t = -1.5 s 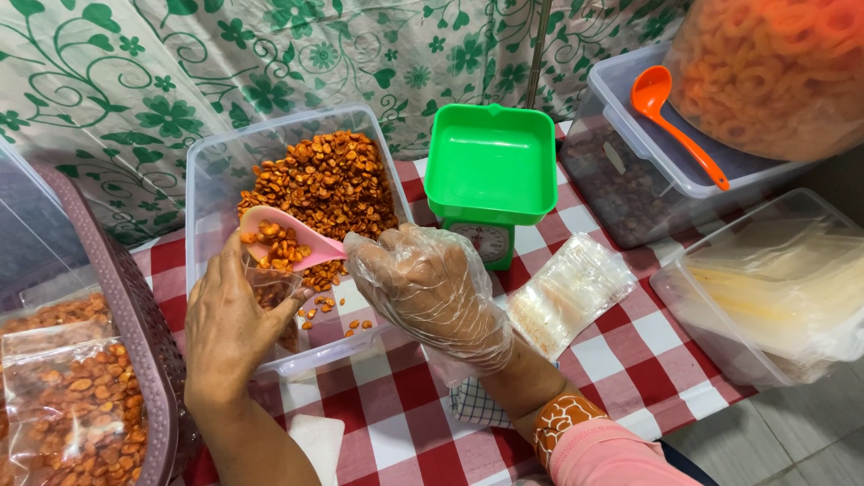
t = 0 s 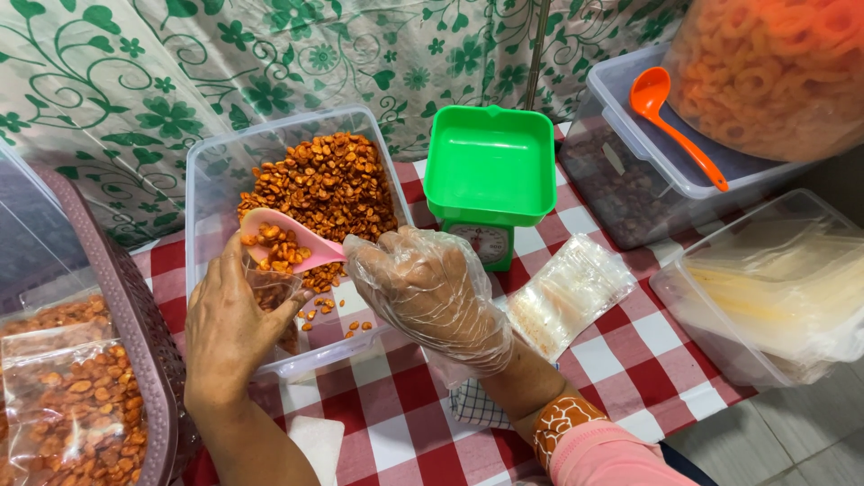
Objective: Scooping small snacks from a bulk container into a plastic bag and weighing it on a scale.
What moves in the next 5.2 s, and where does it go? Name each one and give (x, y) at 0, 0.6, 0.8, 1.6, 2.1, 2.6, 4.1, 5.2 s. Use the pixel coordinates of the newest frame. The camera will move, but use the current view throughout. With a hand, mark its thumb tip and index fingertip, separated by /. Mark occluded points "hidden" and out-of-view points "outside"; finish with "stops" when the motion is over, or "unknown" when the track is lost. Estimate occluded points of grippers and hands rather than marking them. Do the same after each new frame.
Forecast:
pink plastic scoop: (304, 243) (304, 243) (303, 243) (303, 244) (300, 239) (205, 272) (250, 243) (350, 268)
clear zip bag of snacks: (273, 293) (273, 293) (272, 293) (272, 293) (272, 291) (275, 290) (257, 279) (236, 275)
left hand: (305, 298)/(244, 234) (307, 297)/(242, 234) (307, 296)/(242, 233) (306, 296)/(241, 234) (307, 294)/(240, 231) (307, 296)/(234, 228) (295, 287)/(213, 222) (281, 269)/(182, 218)
right hand: (357, 250)/(359, 258) (359, 250)/(360, 257) (357, 248)/(364, 260) (358, 249)/(361, 257) (354, 245)/(354, 250) (326, 259)/(333, 255) (355, 248)/(315, 230) (389, 257)/(390, 263)

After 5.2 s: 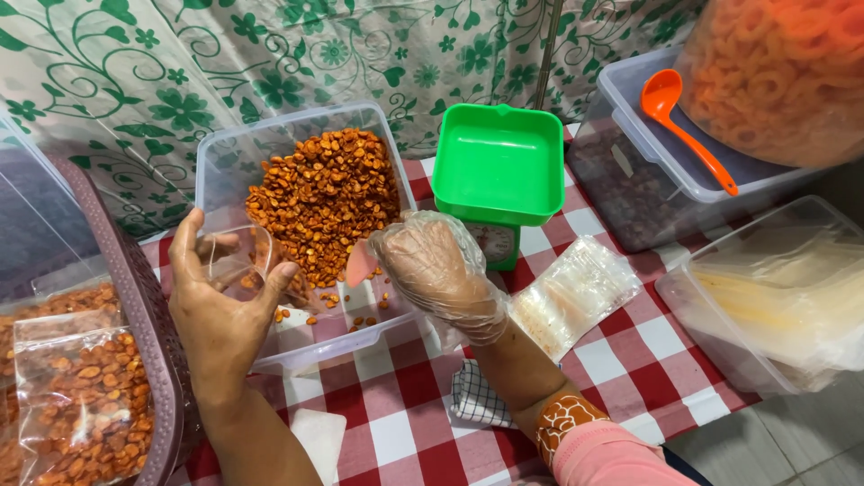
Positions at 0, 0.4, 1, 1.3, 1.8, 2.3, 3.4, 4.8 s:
pink plastic scoop: (360, 263) (375, 281) (377, 283) (379, 282) (378, 288) stops
clear zip bag of snacks: (247, 267) (265, 264) (264, 264) (263, 264) (264, 263) (262, 264) (331, 214) (349, 203)
left hand: (291, 262)/(195, 209) (311, 266)/(224, 207) (312, 266)/(220, 205) (313, 266)/(219, 204) (314, 268)/(224, 204) (311, 268)/(212, 206) (358, 276)/(290, 202) (349, 277)/(304, 205)
right hand: (397, 254)/(397, 260) (385, 289)/(391, 283) (387, 267)/(388, 266) (382, 284)/(389, 274) (353, 294)/(388, 261) (329, 305)/(321, 231) (318, 285)/(310, 172) (336, 258)/(348, 173)

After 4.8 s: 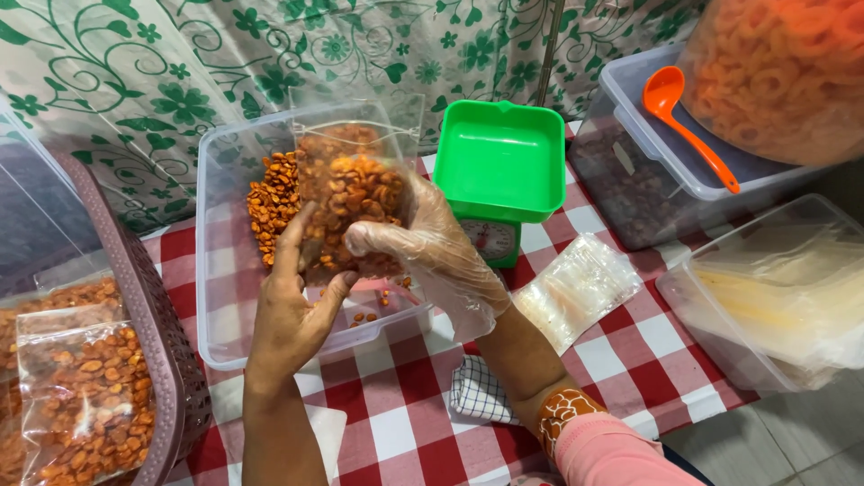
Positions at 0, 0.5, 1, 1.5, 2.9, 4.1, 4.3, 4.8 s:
clear zip bag of snacks: (352, 196) (493, 151) (496, 139) (482, 148) (472, 171) stops
left hand: (351, 270)/(308, 198) (363, 281)/(339, 218) (367, 282)/(346, 222) (366, 282)/(348, 222) (367, 283)/(350, 223) (368, 284)/(350, 224) (371, 288)/(355, 227) (380, 297)/(368, 234)
right hand: (340, 250)/(351, 166) (466, 185)/(495, 127) (473, 162)/(498, 123) (465, 164)/(483, 120) (491, 203)/(487, 179) (477, 202)/(478, 203) (472, 206)/(469, 208) (478, 201)/(480, 203)

